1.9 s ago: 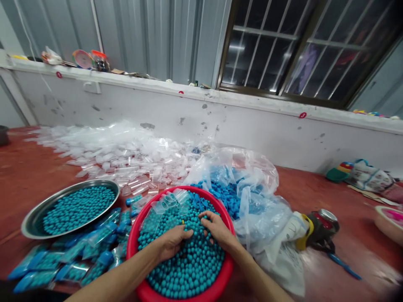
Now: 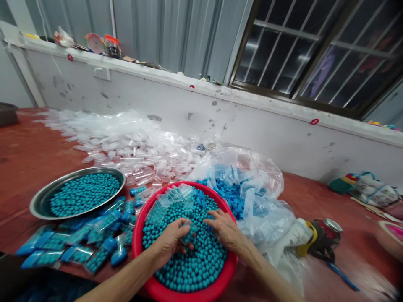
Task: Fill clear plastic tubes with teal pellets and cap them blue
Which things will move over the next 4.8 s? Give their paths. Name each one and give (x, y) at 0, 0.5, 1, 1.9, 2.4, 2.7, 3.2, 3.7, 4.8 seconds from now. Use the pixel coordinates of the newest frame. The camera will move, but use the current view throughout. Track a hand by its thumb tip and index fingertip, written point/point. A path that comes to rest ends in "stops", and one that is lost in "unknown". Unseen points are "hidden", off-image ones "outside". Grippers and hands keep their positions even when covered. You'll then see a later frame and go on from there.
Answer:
clear plastic tube: (188, 234) (187, 231) (184, 235) (188, 235) (190, 238) (190, 241) (193, 241) (192, 246) (192, 247)
blue cap: hidden hidden (215, 228) (197, 224) (196, 224) (196, 227) (198, 231) (197, 234) (194, 232)
left hand: (193, 224)/(191, 223) (195, 221)/(192, 224) (192, 227)/(190, 227) (196, 232)/(195, 230) (196, 229)/(196, 225) (197, 229)/(197, 221) (200, 234)/(199, 224) (202, 236)/(200, 229) (202, 238)/(204, 224)
right hand: (212, 226)/(203, 225) (208, 217)/(206, 217) (217, 226)/(212, 227) (203, 228)/(198, 222) (206, 229)/(198, 228) (206, 234)/(197, 235) (205, 234)/(200, 228) (203, 239)/(199, 247) (186, 262)/(198, 214)

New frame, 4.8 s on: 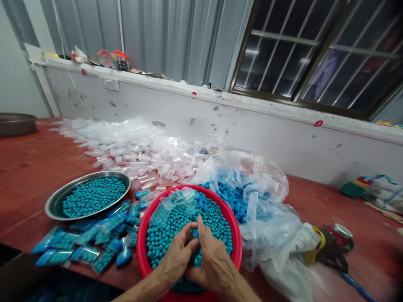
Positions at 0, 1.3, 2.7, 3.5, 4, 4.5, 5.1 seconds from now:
clear plastic tube: hidden hidden (194, 230) (188, 235) (189, 234) (191, 234) (192, 242)
blue cap: hidden hidden (204, 218) (201, 228) (197, 221) (198, 223) (197, 231)
left hand: (203, 239)/(205, 226) (185, 232)/(186, 224) (202, 226)/(197, 231) (196, 232)/(194, 233) (197, 228)/(195, 230) (196, 232)/(197, 221) (198, 234)/(201, 223)
right hand: (188, 264)/(199, 216) (204, 233)/(204, 215) (208, 222)/(202, 219) (205, 229)/(200, 223) (203, 226)/(196, 219) (202, 225)/(199, 230) (204, 232)/(216, 241)

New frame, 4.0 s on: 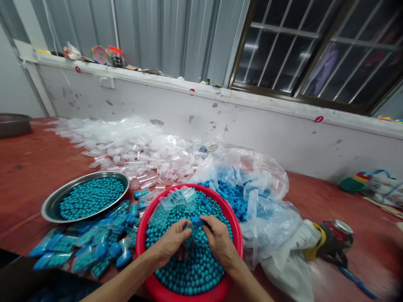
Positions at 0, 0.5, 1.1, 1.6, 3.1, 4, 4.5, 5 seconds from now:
clear plastic tube: (188, 235) (191, 235) (192, 243) (194, 250) (196, 250) hidden hidden hidden
blue cap: (196, 221) (198, 223) (197, 232) (198, 238) (195, 232) hidden hidden hidden
left hand: (196, 229)/(195, 231) (195, 232)/(197, 221) (198, 235)/(201, 223) (201, 242)/(203, 230) (202, 235)/(202, 233) (134, 217)/(135, 204) (162, 221)/(165, 207) (155, 216)/(159, 207)
right hand: (203, 226)/(196, 219) (201, 226)/(198, 231) (204, 233)/(216, 242) (205, 240)/(217, 251) (188, 259)/(192, 225) (185, 240)/(181, 226) (181, 213)/(178, 218) (168, 233)/(170, 219)

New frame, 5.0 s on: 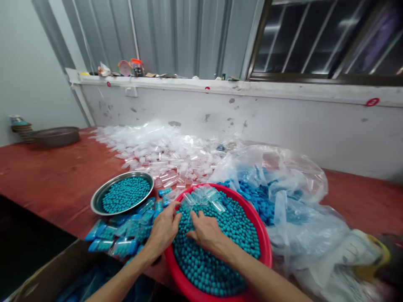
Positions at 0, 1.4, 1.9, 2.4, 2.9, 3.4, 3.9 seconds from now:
clear plastic tube: hidden (210, 223) (207, 229) (210, 235) (211, 238) (211, 241) (216, 245)
left hand: (179, 214)/(182, 205) (219, 228)/(217, 223) (213, 227)/(210, 226) (216, 230)/(213, 225) (219, 230)/(216, 220) (218, 234)/(216, 226) (222, 235)/(221, 222)
right hand: (192, 231)/(193, 218) (228, 223)/(225, 221) (229, 207)/(227, 205) (223, 230)/(218, 232) (225, 227)/(218, 233) (224, 238)/(220, 234) (211, 267)/(215, 219)

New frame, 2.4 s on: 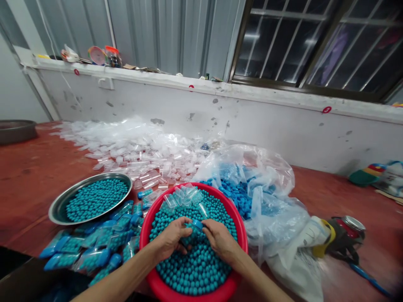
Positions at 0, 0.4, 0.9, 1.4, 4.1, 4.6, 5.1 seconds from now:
clear plastic tube: (190, 235) (191, 238) (190, 241) (195, 245) hidden hidden hidden
handful of blue caps: hidden hidden hidden hidden hidden (223, 184) (220, 199)
left hand: (196, 229)/(193, 225) (198, 229)/(197, 219) (197, 234)/(195, 226) (201, 234)/(201, 221) unknown
right hand: (203, 229)/(198, 231) (204, 226)/(197, 233) (203, 237)/(199, 233) (189, 268)/(195, 218) unknown

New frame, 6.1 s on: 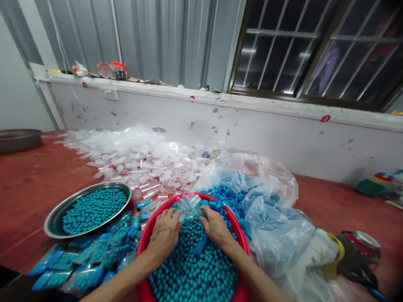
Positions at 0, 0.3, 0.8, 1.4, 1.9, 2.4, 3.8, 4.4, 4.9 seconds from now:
clear plastic tube: hidden (196, 238) (192, 255) (186, 246) (186, 253) (183, 249) (187, 256) (187, 259) (193, 259)
left hand: (181, 221)/(185, 213) (200, 229)/(202, 221) (194, 259)/(192, 256) (194, 242)/(194, 241) (193, 249)/(190, 252) (188, 236)/(186, 241) (192, 246)/(194, 234) (194, 247)/(196, 239) (195, 250)/(198, 230)
right hand: (201, 218)/(198, 210) (198, 225)/(190, 219) (210, 243)/(206, 232) (214, 241)/(208, 235) (201, 256)/(193, 255) (199, 233)/(195, 232) (202, 246)/(198, 254) (204, 245)/(201, 229) (188, 289)/(198, 228)

